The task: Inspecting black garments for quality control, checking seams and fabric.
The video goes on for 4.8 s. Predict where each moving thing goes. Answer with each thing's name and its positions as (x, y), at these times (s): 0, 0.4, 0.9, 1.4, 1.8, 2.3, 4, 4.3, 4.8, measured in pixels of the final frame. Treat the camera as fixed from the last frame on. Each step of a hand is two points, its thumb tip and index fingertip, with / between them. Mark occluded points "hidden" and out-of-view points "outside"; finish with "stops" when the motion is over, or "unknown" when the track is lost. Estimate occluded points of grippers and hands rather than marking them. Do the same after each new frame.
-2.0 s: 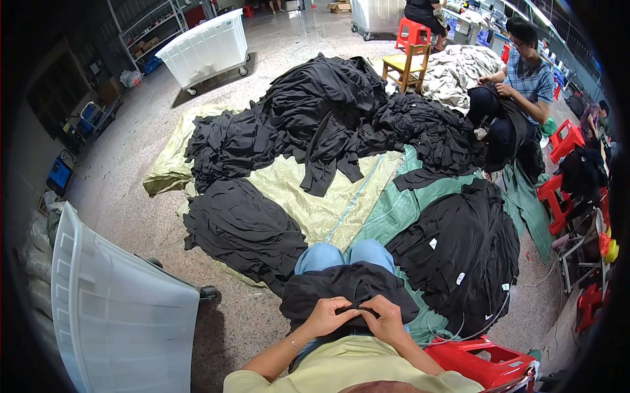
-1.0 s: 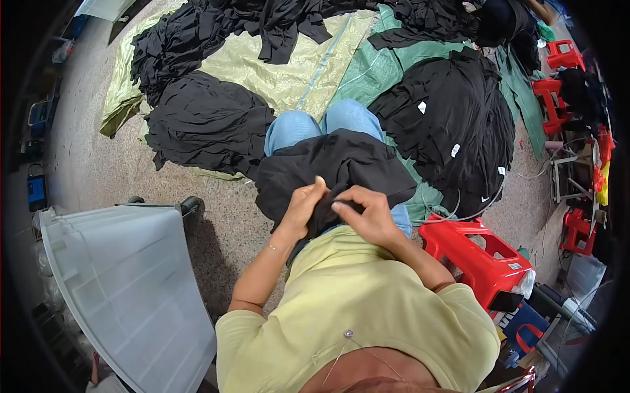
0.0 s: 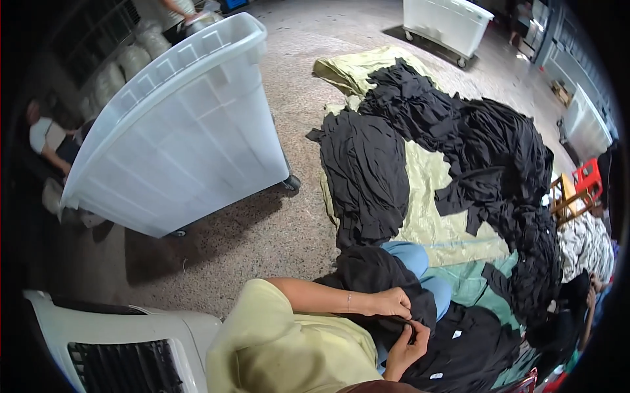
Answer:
black garment: (382, 287) (388, 286) (389, 290) (391, 294) (389, 295) (388, 294) (394, 295) stops
left hand: (409, 318)/(401, 318) (407, 318)/(397, 319) (405, 318)/(396, 321) (401, 321)/(393, 318) (397, 322)/(396, 318) (402, 315)/(400, 317) (407, 316)/(408, 317) (398, 319)/(395, 320) (394, 325)/(395, 319)

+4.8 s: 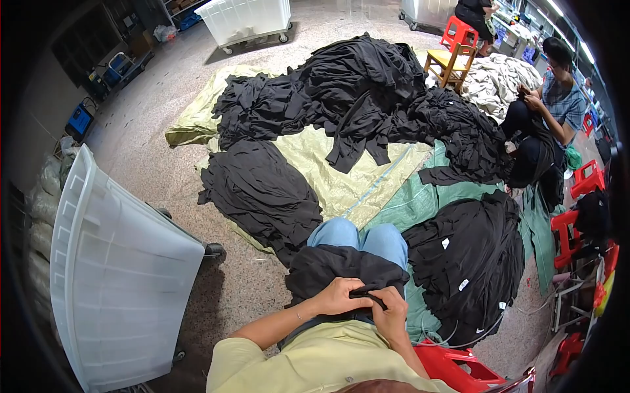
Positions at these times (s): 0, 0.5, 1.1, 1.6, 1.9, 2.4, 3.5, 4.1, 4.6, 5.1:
black garment: (346, 276) (345, 283) (346, 282) (344, 282) (344, 283) (342, 285) (399, 297) (235, 92) hidden hidden
left hand: (367, 298)/(365, 293) (363, 299)/(361, 299) (359, 289)/(360, 290) (359, 301)/(351, 302) (356, 301)/(350, 304) (352, 299)/(360, 300) (306, 304)/(316, 293) (269, 225)/(269, 218) (293, 257)/(270, 255) (295, 222)/(273, 231)
right hand: (373, 298)/(373, 293) (371, 301)/(373, 296) (367, 288)/(364, 293) (367, 288)/(371, 290) (361, 289)/(363, 293) (359, 295)/(362, 297) (500, 252)/(506, 236) (361, 255)/(360, 238) (395, 292)/(398, 282) (396, 312)/(399, 303)

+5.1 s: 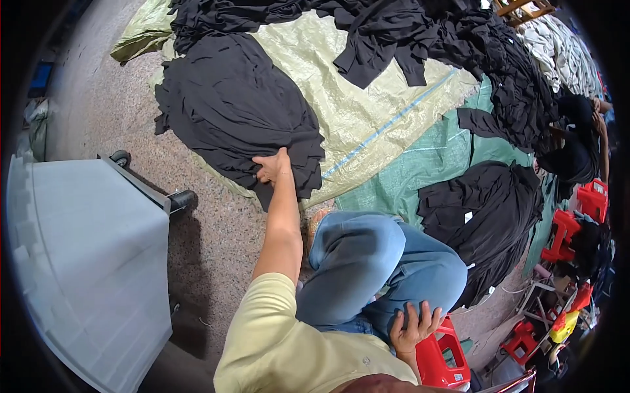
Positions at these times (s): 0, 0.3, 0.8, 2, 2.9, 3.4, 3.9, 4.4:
bundle of black garments: (241, 113) (245, 113) (238, 113) (183, 153) (405, 373) (392, 367) outside outside
black garment: hidden hidden hidden hidden (383, 292) (373, 272) (389, 282) outside
left hand: (285, 149)/(256, 161) (257, 159)/(248, 157) (283, 138)/(248, 156) (53, 198)/(59, 157) (362, 309)/(366, 298) (375, 326)/(378, 320) (376, 317)/(380, 305) outside
right hand: (405, 315)/(410, 307) (401, 310)/(406, 302) (406, 308)/(411, 301) (400, 298)/(405, 290) (451, 285)/(453, 280) (433, 230)/(423, 232) (479, 246)/(478, 250) outside/(536, 384)

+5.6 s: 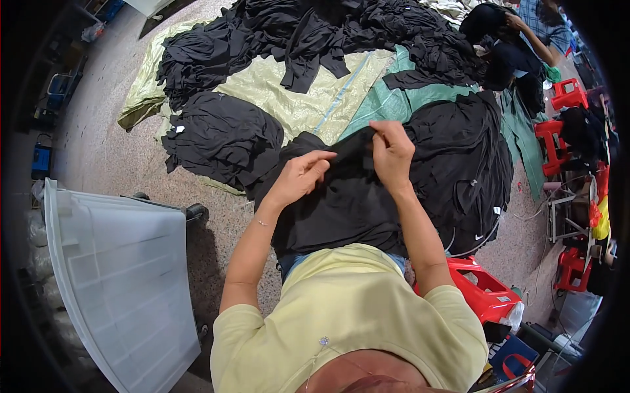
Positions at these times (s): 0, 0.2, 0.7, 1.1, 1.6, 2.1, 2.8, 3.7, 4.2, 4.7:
left hand: (328, 168)/(331, 166) (305, 139)/(303, 134) (338, 164)/(344, 168) (326, 151)/(324, 153) (335, 179)/(335, 183) (337, 196)/(335, 194) (331, 195)/(331, 198) (335, 199)/(317, 216) (340, 172)/(340, 181) (343, 182)/(338, 183)
right hand: (376, 132)/(373, 124) (381, 135)/(379, 128) (371, 148)/(376, 140) (330, 200)/(344, 194) (347, 194)/(349, 186) (347, 198)/(348, 191) (341, 192)/(343, 196) (330, 224)/(334, 217) (345, 213)/(354, 208) (356, 219)/(359, 211)

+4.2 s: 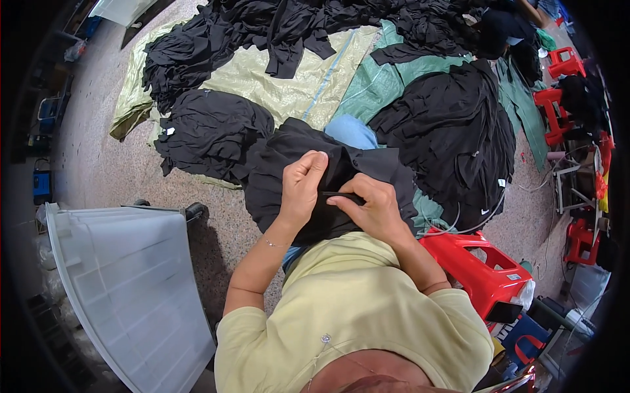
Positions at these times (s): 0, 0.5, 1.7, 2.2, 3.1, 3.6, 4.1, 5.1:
left hand: (327, 156)/(329, 165) (333, 167)/(328, 168) (338, 186)/(334, 188) (335, 193)/(335, 189) (320, 177)/(328, 197) (333, 172)/(336, 175) (339, 160)/(341, 161) (345, 182)/(349, 187)
right hand: (337, 200)/(346, 193) (348, 204)/(350, 196) (349, 193)/(348, 185) (346, 188)/(345, 186) (340, 205)/(338, 196) (339, 212)/(344, 201) (360, 188)/(361, 184) (353, 190)/(355, 183)

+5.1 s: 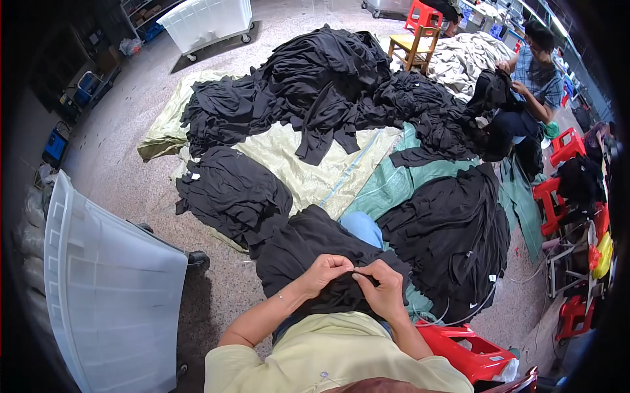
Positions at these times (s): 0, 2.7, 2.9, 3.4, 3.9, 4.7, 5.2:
black garment: (333, 263) (323, 135) (209, 67) hidden hidden hidden hidden
black garment: hidden (323, 268) (323, 268) (334, 266) (359, 266) (359, 260) (346, 263)
left hand: (351, 269)/(353, 273) (211, 142)/(207, 125) (199, 116)/(188, 106) (286, 256)/(286, 251) (336, 280)/(335, 272) (301, 259)/(299, 238) (343, 238)/(344, 236)
right hand: (357, 276)/(360, 270) (435, 152)/(440, 120) (322, 160)/(327, 126) (385, 270)/(394, 250) (419, 261)/(420, 257) (428, 220)/(431, 217) (362, 261)/(360, 244)

